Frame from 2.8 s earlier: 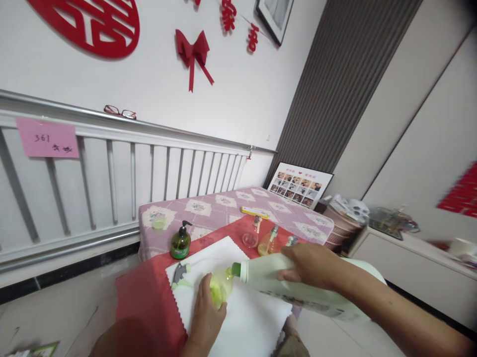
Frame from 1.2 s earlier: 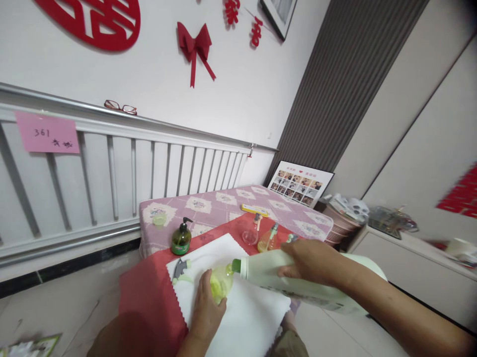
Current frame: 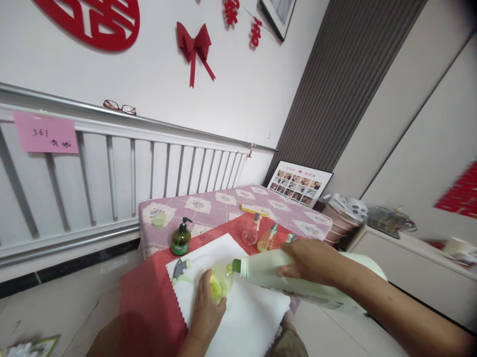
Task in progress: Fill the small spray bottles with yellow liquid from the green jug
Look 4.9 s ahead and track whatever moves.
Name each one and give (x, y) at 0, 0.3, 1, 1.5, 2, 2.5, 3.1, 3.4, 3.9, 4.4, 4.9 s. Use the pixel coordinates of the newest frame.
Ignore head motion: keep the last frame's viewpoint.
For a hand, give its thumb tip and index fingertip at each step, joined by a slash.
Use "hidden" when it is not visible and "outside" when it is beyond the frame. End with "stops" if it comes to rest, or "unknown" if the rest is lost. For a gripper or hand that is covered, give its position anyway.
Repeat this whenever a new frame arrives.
large pale green jug: (306, 279) (306, 279) (307, 279) (306, 279) (306, 279) (306, 279) (307, 280) (307, 280) (307, 280) (308, 279) (290, 281)
right hand: (282, 270)/(287, 262) (282, 270)/(287, 262) (282, 269)/(287, 261) (282, 269)/(287, 261) (282, 270)/(287, 261) (282, 270)/(287, 260) (281, 269)/(286, 259) (281, 269)/(286, 260) (281, 269)/(285, 260) (281, 270)/(286, 260) (282, 255)/(283, 259)

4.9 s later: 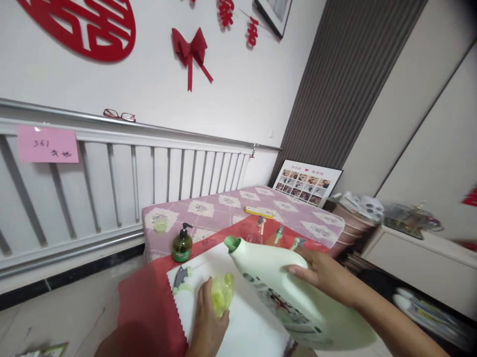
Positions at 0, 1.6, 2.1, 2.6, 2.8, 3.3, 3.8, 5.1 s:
large pale green jug: (294, 296) (247, 241) stops
gray and green trigger spray head with tube: (181, 278) (181, 278) (178, 273) (175, 269) (172, 261) (210, 272) (245, 262) (235, 262)
left hand: (220, 311)/(209, 279) (212, 300)/(199, 275) unknown

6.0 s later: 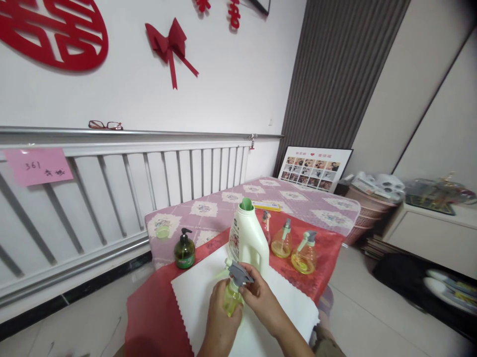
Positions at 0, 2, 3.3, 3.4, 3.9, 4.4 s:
small yellow-green translucent bottle: (233, 300) (232, 301) (229, 302) (229, 303) (228, 303) (225, 310)
gray and green trigger spray head with tube: (238, 274) (232, 279) (231, 280) (228, 278) (227, 284) (227, 284)
right hand: (237, 287)/(237, 265) (231, 289)/(230, 286) (231, 291)/(229, 281) (230, 290)/(229, 283) (232, 299)/(229, 288) (233, 302)/(230, 290)

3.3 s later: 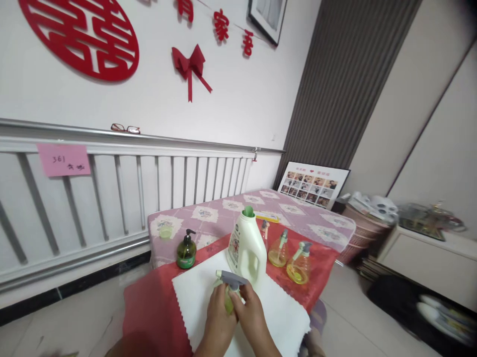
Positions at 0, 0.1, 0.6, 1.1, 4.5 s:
right hand: (231, 290)/(229, 281) (230, 289)/(229, 283) (232, 297)/(229, 286) stops

